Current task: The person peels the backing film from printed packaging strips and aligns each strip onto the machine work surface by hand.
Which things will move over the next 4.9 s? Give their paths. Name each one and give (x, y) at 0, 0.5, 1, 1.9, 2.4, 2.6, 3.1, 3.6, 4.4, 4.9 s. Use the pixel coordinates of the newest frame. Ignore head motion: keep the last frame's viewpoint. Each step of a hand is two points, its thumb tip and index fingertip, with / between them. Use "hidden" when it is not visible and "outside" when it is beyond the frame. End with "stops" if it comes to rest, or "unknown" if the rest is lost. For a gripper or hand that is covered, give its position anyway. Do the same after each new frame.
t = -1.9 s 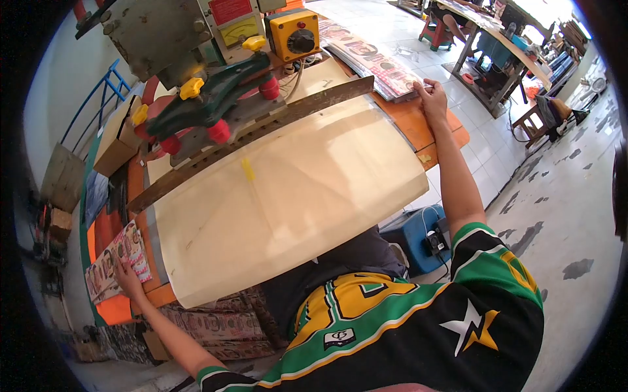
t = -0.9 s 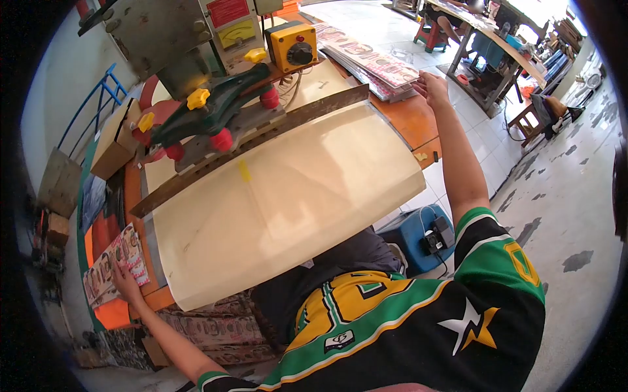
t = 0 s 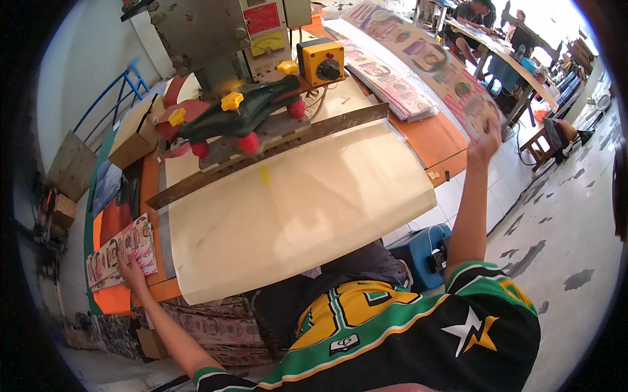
long pink printed packaging strip: (432, 61) (392, 52) (308, 201) (284, 207) (290, 208) stops
left hand: (129, 252)/(119, 248) (110, 260)/(100, 257) (149, 249)/(153, 233) (157, 233)/(168, 228) (156, 231)/(165, 222) (158, 230)/(167, 224) (161, 228)/(169, 226) (162, 225)/(170, 225) (160, 228)/(170, 222) (159, 227)/(168, 215)
right hand: (493, 118)/(490, 107) (509, 153)/(502, 140) (434, 130)/(418, 122) (389, 136)/(377, 136) (390, 136)/(378, 139) (389, 141)/(374, 142) (387, 143)/(367, 147) (385, 142)/(370, 147) (388, 137)/(369, 141) (391, 137)/(374, 139)

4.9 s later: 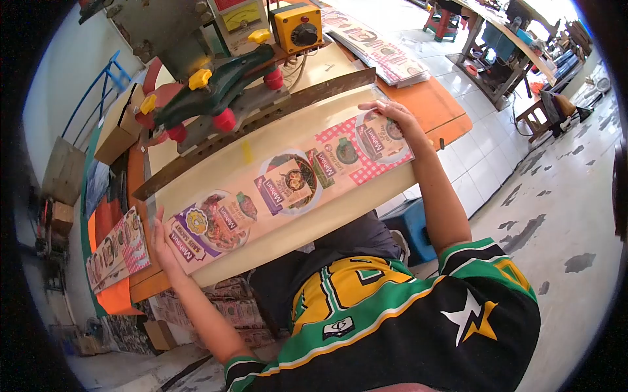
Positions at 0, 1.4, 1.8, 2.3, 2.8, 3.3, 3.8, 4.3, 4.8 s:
long pink printed packaging strip: (286, 183) (284, 167) (274, 153) stops
left hand: (154, 219)/(161, 205) (178, 224)/(171, 212) (175, 207)/(176, 200) stops
right hand: (381, 107)/(364, 110) (376, 126)/(375, 118) (364, 112)/(363, 108) stops

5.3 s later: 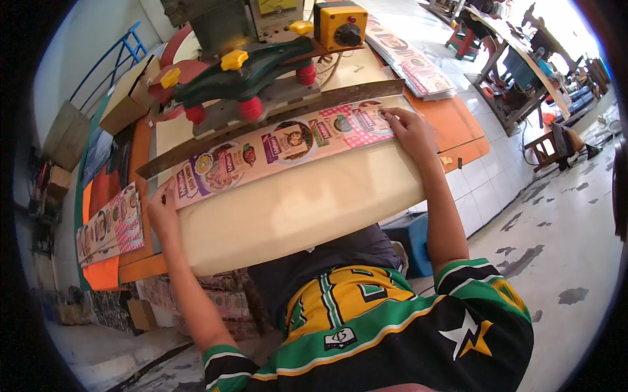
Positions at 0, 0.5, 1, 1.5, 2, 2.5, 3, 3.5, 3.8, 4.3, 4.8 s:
left hand: (171, 183)/(170, 179) (170, 183)/(170, 179) (171, 183)/(170, 180) (171, 183)/(170, 180) (169, 185)/(168, 180) (169, 185)/(169, 181) (172, 183)/(171, 180) (170, 184)/(170, 181) (169, 184)/(170, 181) (175, 202)/(174, 194) (173, 209)/(173, 201)
right hand: (389, 114)/(387, 110) (389, 115)/(388, 112) (388, 115)/(387, 111) (389, 114)/(387, 112) (387, 114)/(384, 110) (386, 114)/(385, 109) (391, 114)/(390, 111) (391, 115)/(388, 111) (391, 115)/(389, 111) (397, 129)/(392, 120) (397, 130)/(393, 121)

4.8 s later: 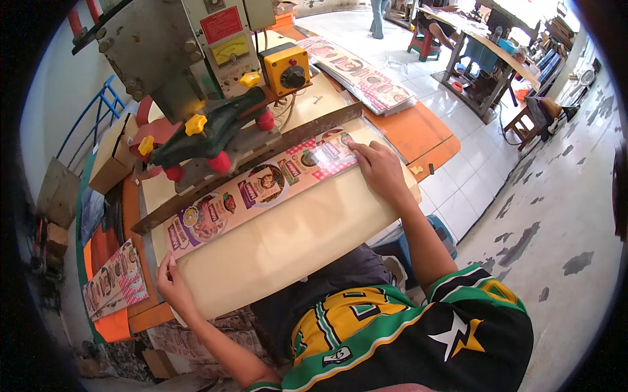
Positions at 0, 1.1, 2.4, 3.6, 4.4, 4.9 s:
left hand: (170, 261)/(168, 253) (170, 259)/(169, 252) (171, 258)/(169, 251) (170, 259)/(168, 252) (170, 241)/(167, 230) (168, 240)/(165, 228)
right hand: (359, 153)/(354, 146) (359, 154)/(354, 146) (359, 154)/(353, 145) (359, 154)/(354, 146) (348, 140)/(346, 134) (349, 140)/(346, 134)

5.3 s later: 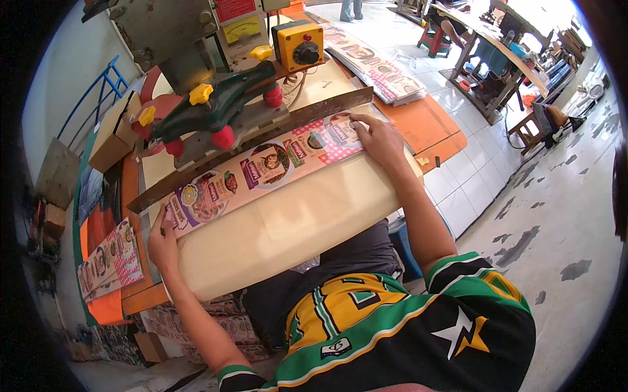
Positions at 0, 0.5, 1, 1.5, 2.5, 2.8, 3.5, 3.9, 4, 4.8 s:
right hand: (357, 125)/(356, 116) (358, 125)/(356, 120) (358, 125)/(356, 120) (372, 122)/(370, 114) (480, 371)/(481, 316) (494, 363)/(487, 312) (470, 343)/(474, 323) (364, 122)/(364, 109) (362, 125)/(369, 112) (354, 123)/(361, 115)

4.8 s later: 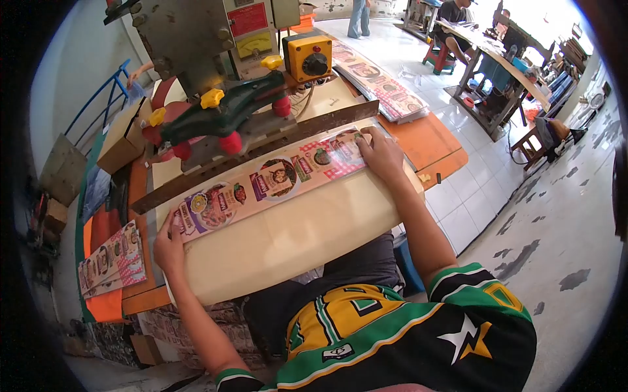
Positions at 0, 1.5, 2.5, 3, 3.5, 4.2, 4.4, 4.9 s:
long pink printed packaging strip: (272, 181) (271, 181) (271, 185) (275, 189) (276, 203) (280, 207) (280, 208) (296, 254)
left hand: (174, 225)/(171, 213) (174, 223)/(171, 210) (172, 222)/(162, 216) (169, 236)/(157, 228) (157, 258)/(160, 256) (155, 267)/(154, 259) (154, 269)/(152, 260) (166, 319)/(170, 305)
right hand: (360, 140)/(366, 133) (364, 140)/(368, 133) (375, 134)/(370, 133) (380, 128)/(379, 136) (380, 132)/(375, 139) (383, 132)/(376, 141) (387, 129)/(381, 138) (377, 140)/(373, 152)

